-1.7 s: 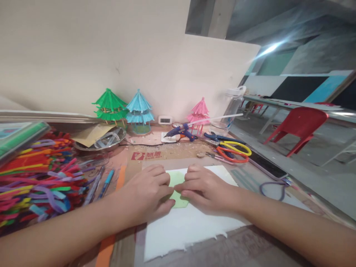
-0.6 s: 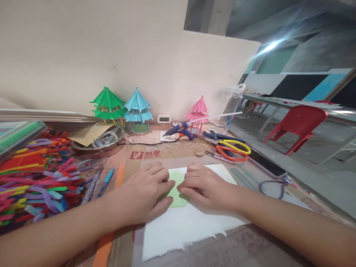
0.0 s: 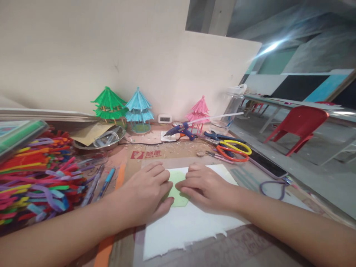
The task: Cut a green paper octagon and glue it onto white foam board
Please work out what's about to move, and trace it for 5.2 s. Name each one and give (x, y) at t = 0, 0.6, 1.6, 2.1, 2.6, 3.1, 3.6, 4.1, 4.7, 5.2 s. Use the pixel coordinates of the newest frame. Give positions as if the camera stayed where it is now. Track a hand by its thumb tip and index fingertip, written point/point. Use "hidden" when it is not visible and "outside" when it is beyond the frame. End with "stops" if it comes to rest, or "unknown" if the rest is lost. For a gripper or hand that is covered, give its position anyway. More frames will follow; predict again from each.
left hand: (171, 197)/(169, 193) (172, 195)/(167, 193) (171, 195)/(168, 192) (167, 194)/(177, 186) (168, 194)/(174, 190) (168, 196)/(172, 190) (169, 196)/(174, 189) (171, 194)/(173, 196) (172, 194)/(168, 196) (172, 199)/(174, 178)
right hand: (179, 188)/(176, 192) (177, 193)/(172, 194) (177, 188)/(176, 192) (181, 175)/(180, 185) (180, 176)/(180, 186) (180, 177)/(180, 186) (180, 178)/(180, 186) (179, 184)/(174, 189) (179, 187)/(175, 190) (183, 172)/(176, 175)

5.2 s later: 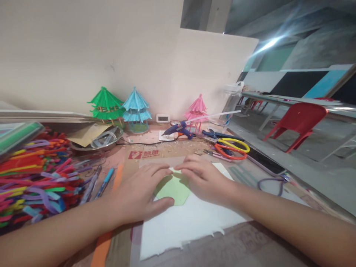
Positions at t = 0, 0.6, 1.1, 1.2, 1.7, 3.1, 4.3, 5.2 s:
left hand: (169, 198)/(171, 178) (170, 199)/(174, 172) (171, 201)/(178, 193) (170, 198)/(177, 195) (171, 200)/(173, 198) (168, 197)/(169, 195) (168, 192)/(166, 195) (166, 193)/(170, 191)
right hand: (181, 171)/(174, 174) (182, 168)/(173, 161) (181, 169)/(172, 163) (180, 170)/(172, 163) (180, 171)/(171, 164) (180, 172)/(171, 166) (177, 187)/(170, 188) (178, 184)/(178, 193)

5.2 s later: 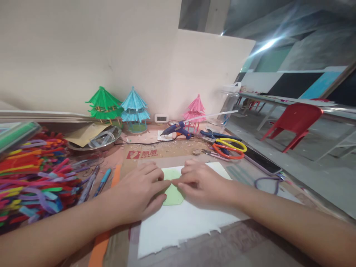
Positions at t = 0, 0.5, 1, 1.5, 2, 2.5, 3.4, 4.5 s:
light green paper octagon: (171, 188) (172, 187) (177, 181) (176, 178) (170, 179) (163, 169) (164, 174) (161, 176)
white foam board: (187, 206) (187, 206) (187, 206) (187, 206) (187, 206) (182, 186) (180, 191) (180, 191)
left hand: (165, 191)/(168, 190) (167, 202)/(168, 183) (174, 194)/(173, 189) (168, 181)/(161, 189) (165, 184)/(161, 188) (158, 177)/(157, 180) (160, 189)/(163, 176) (156, 197)/(158, 177)
right hand: (176, 183)/(176, 192) (179, 169)/(179, 182) (186, 157)/(178, 162) (180, 174)/(180, 173) (178, 177)/(179, 181) (197, 146)/(196, 150) (195, 151)/(192, 153) (195, 151)/(192, 154)

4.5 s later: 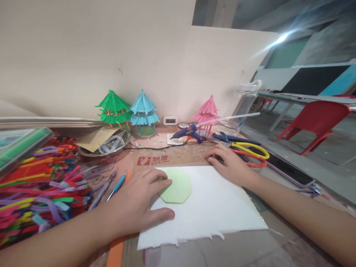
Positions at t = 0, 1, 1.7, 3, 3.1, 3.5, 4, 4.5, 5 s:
light green paper octagon: (175, 186) (176, 186) (174, 188) (175, 189) (175, 189) (174, 189) (178, 182) (177, 178) (173, 184)
left hand: (171, 210)/(171, 186) (175, 207)/(171, 188) (172, 208)/(166, 197) (175, 206)/(172, 183) (175, 206)/(171, 181) (175, 207)/(171, 184) (173, 192)/(170, 189) (168, 182)/(166, 187) (165, 191)/(163, 199)
right hand: (210, 157)/(206, 160) (211, 157)/(207, 160) (183, 192)/(171, 184) (179, 194)/(176, 190) (179, 195)/(177, 192) (178, 199)/(175, 191) (180, 198)/(182, 192) (186, 178)/(188, 182) (203, 148)/(203, 138)

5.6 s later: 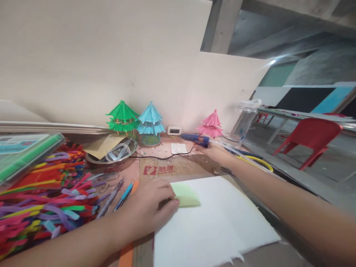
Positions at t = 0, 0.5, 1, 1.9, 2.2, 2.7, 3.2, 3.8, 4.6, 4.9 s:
light green paper octagon: (184, 196) (185, 195) (184, 195) (185, 195) (184, 195) (186, 202) (186, 206) (185, 204) (184, 194) (184, 193)
blue hot glue gun: (197, 139) (237, 176) (218, 198) (219, 211) (218, 203) (222, 166) (219, 170) (225, 163) (218, 201) (210, 203)
white foam board: (207, 220) (210, 226) stops
left hand: (175, 199)/(172, 210) (177, 197)/(173, 207) (178, 197)/(174, 206) (179, 196)/(172, 206) (178, 196)/(174, 205) (174, 196)/(183, 178) (179, 203)/(191, 183) (182, 222)/(181, 202) (176, 194)/(173, 204) (177, 195)/(173, 204)
right hand: (193, 147)/(197, 149) (230, 195)/(228, 196) (210, 216)/(218, 214) (204, 224)/(221, 219) (207, 218)/(221, 215) (211, 170)/(215, 192) (208, 175)/(206, 196) (215, 165)/(211, 183) (207, 218)/(221, 210) (199, 219)/(215, 211)

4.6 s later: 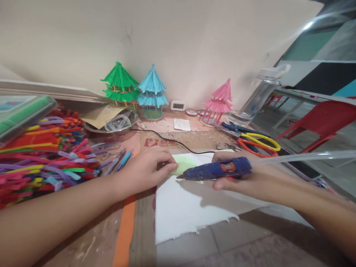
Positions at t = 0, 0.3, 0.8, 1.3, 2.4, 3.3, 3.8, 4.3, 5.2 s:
blue hot glue gun: (218, 170) (210, 172) (207, 172) (210, 170) (221, 168) (220, 169) (218, 167) (219, 167) (227, 164)
right hand: (205, 184)/(220, 179) (196, 185)/(213, 180) (192, 184)/(209, 180) (196, 185)/(211, 181) (207, 182)/(221, 179) (208, 183)/(222, 178) (205, 182)/(211, 169) (207, 181)/(214, 170) (218, 180)/(224, 169)

